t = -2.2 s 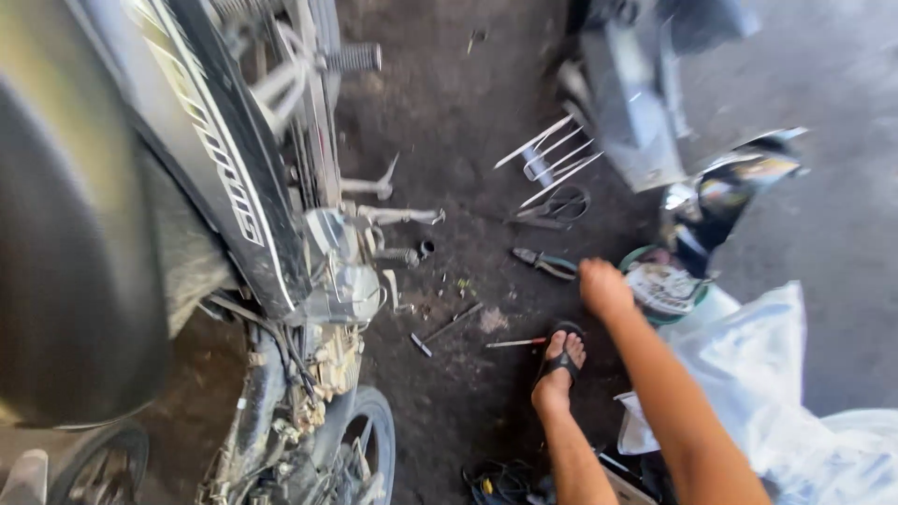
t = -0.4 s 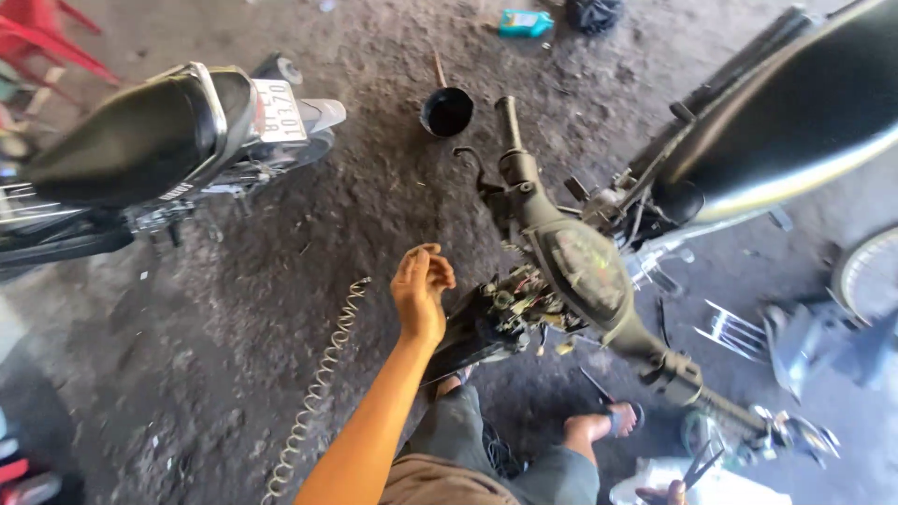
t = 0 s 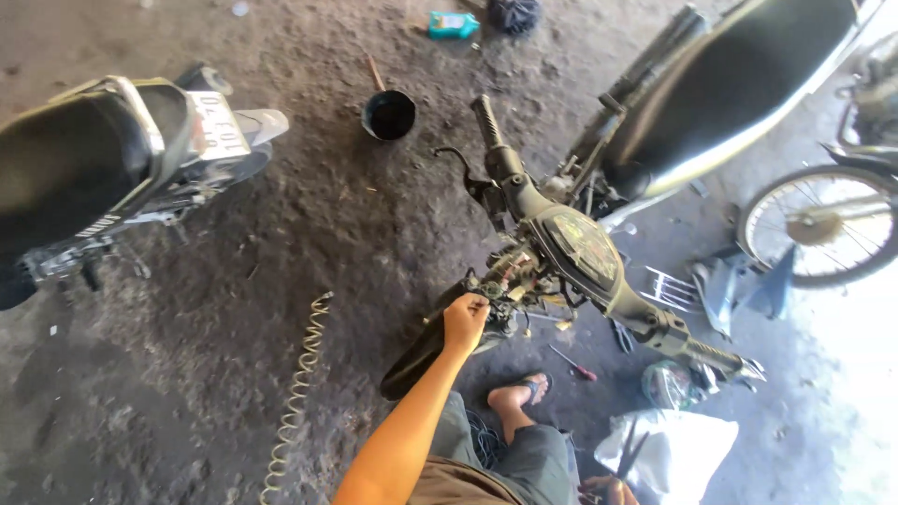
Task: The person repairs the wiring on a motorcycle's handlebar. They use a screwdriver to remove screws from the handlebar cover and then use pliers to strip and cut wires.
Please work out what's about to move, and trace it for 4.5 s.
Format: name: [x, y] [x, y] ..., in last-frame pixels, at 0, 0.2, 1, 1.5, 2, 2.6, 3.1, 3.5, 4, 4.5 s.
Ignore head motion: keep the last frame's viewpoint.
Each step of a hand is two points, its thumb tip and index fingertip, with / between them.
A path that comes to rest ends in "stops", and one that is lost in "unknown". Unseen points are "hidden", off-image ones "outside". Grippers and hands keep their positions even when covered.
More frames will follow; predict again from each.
large metal scissors: [624, 464] [616, 477] [573, 470] [576, 442] [574, 440] [566, 441] [538, 456] [544, 459] [549, 461] [553, 458]
bundle of colored wires with connectors: [511, 281] [506, 280] [525, 352] [524, 356] [525, 353] [530, 356] [505, 375] stops
left hand: [487, 304]/[486, 302] [496, 304]/[501, 301] [544, 365]/[545, 356] [542, 378]/[545, 370] [540, 376]/[546, 373] [539, 373]/[543, 368] [505, 416]/[509, 407] [512, 429]/[514, 419] [512, 425]/[513, 418] [509, 419]/[512, 416]
right hand: [620, 474]/[594, 479] [613, 484]/[590, 490] [559, 482]/outside [563, 426]/[581, 470] [556, 425]/[573, 469] [549, 433]/[565, 456] [513, 477]/[548, 480] [520, 477]/[560, 484] [523, 472]/[565, 483] [541, 468]/[567, 478]

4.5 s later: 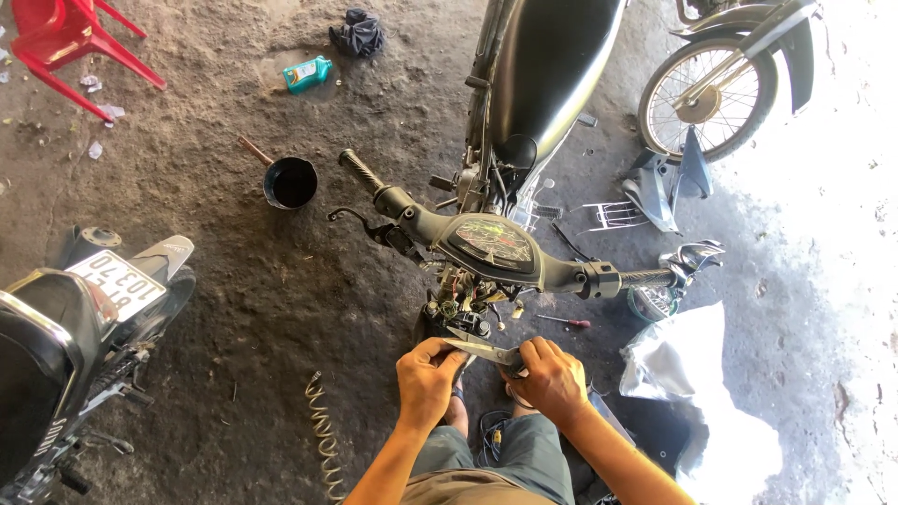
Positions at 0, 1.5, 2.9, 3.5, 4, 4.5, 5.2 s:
large metal scissors: [505, 358] [529, 330] [602, 383] [571, 378] [549, 376] [520, 367] [501, 355]
bundle of colored wires with connectors: [457, 309] [459, 307] [464, 297] [449, 345] [454, 360] stops
left hand: [464, 349]/[464, 346] [461, 358]/[465, 356] [467, 318]/[463, 295] [443, 340]/[456, 333] [451, 351]/[463, 336] [447, 342]/[455, 349] [445, 347]/[456, 354]
right hand: [503, 368]/[525, 360] [520, 337]/[547, 341] [567, 403]/[573, 389] [543, 407]/[544, 392] [528, 404]/[529, 391] [503, 387]/[503, 378] [480, 368]/[477, 353]

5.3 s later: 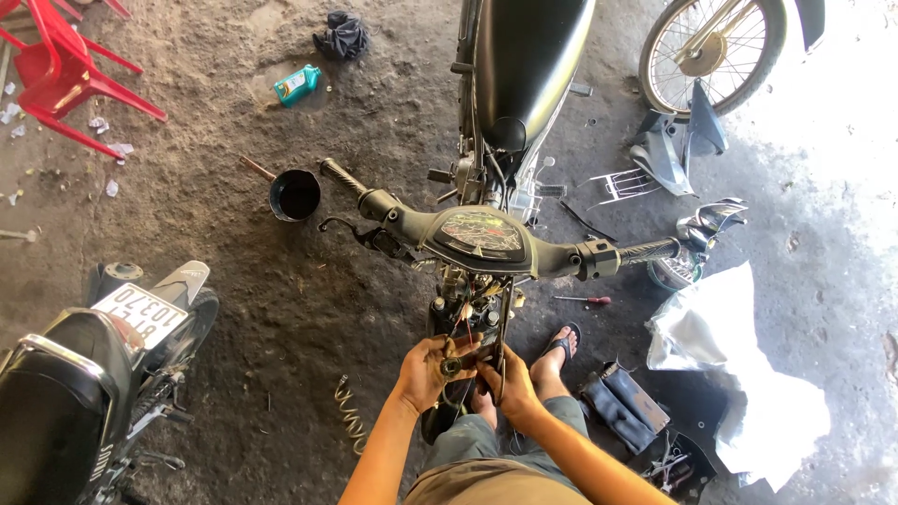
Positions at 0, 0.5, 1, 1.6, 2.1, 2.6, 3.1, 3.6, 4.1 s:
large metal scissors: [501, 346] [505, 346] [509, 347] [511, 346] [503, 352] [499, 350] [507, 347] [520, 347] [486, 342]
bundle of colored wires with connectors: [457, 358] [447, 361] [453, 360] [456, 349] [453, 340] [449, 336] [463, 318] [460, 305] [466, 298]
left hand: [438, 338]/[451, 349] [430, 326]/[440, 331] [442, 323]/[454, 335] [449, 314]/[458, 300] [452, 290]/[457, 294] [438, 284]/[445, 294] [443, 333]/[446, 335] [441, 340]/[439, 338] [463, 314]/[456, 304]
right hand: [478, 363]/[475, 352] [481, 366]/[479, 361] [488, 367]/[484, 359] [490, 368]/[488, 361] [478, 375]/[474, 370] [473, 373]/[466, 364] [499, 370]/[499, 353] [508, 371]/[512, 371] [493, 362]/[487, 326]

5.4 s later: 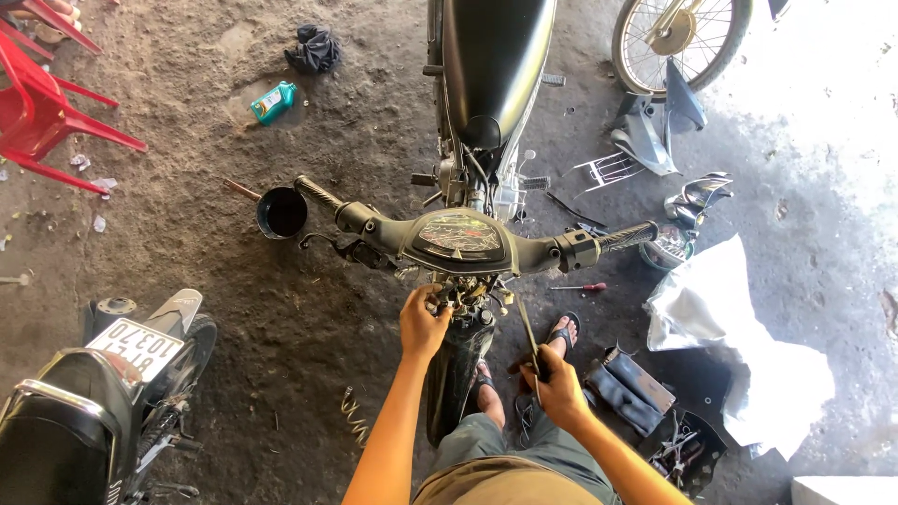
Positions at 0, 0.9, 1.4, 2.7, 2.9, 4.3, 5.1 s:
large metal scissors: [533, 346] [452, 343] [472, 297] [483, 313] [483, 312] [506, 357] [480, 335]
bundle of colored wires with connectors: [452, 299] [441, 302] [438, 304] [454, 294] [454, 292] [457, 307] [464, 333]
left hand: [449, 306]/[438, 291] [418, 305]/[419, 303] [416, 308]/[420, 308] [457, 302]/[452, 278] [453, 301]/[453, 293] [448, 351]/[453, 352] [467, 343]/[471, 337]
right hand: [523, 370]/[528, 365] [475, 350]/[464, 311] [474, 315]/[480, 301] [479, 327]/[494, 328] [482, 334]/[493, 332] [498, 380]/[505, 378] [483, 365]/[495, 363]

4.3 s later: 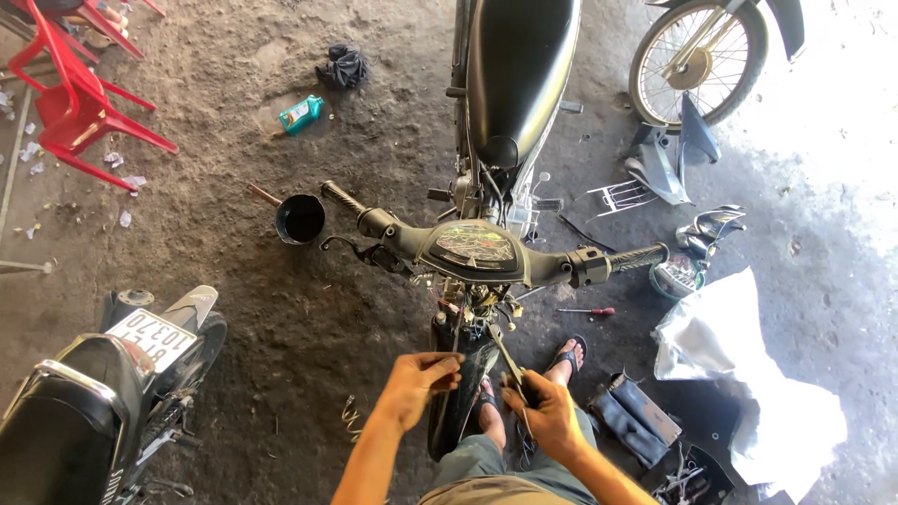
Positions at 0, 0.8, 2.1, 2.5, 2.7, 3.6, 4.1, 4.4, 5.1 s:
large metal scissors: [514, 372] [489, 348] [492, 340] [497, 339] [498, 341] [501, 345] [486, 346] stops
bundle of colored wires with connectors: [467, 320] [472, 347] [475, 348] [480, 348] [480, 349] [476, 347] [468, 351] stops
left hand: [456, 362]/[461, 364] [476, 355]/[480, 350] [475, 351]/[478, 348] [477, 351]/[480, 348] [478, 353]/[481, 350] [476, 351]/[478, 348] [468, 352]/[470, 351] [471, 350]/[473, 351] [463, 343]/[472, 346]
right hand: [504, 394]/[511, 392] [490, 378]/[502, 377] [490, 366]/[500, 365] [490, 362]/[496, 367] [490, 366]/[494, 367] [488, 365]/[489, 360] [478, 370]/[482, 368] [480, 366]/[484, 365] [482, 373]/[487, 372]

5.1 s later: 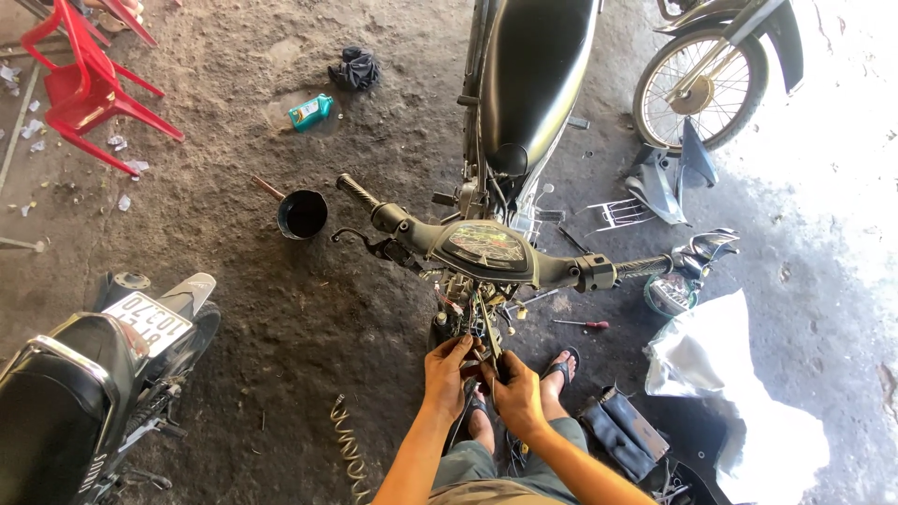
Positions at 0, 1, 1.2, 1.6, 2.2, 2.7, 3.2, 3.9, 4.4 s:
large metal scissors: [492, 344] [506, 348] [517, 349] [529, 357] [541, 379] [541, 371] stops
bundle of colored wires with connectors: [474, 339] [477, 338] [483, 343] [480, 300] stops
small wire connector piece: hidden hidden hidden [497, 373] [506, 403] [509, 397] stops
left hand: [466, 337]/[475, 340] [466, 336]/[468, 334] [476, 349]/[478, 341] [499, 376]/[494, 364] [513, 411]/[500, 394] [519, 401]/[504, 390] [518, 393]/[506, 387] stops
right hand: [483, 367]/[488, 367] [492, 364]/[495, 363] [496, 361]/[493, 358] [501, 373]/[494, 375] [508, 396]/[502, 391] [511, 393]/[500, 387] [508, 391]/[499, 387] [510, 387]/[501, 390] [513, 391]/[506, 393]

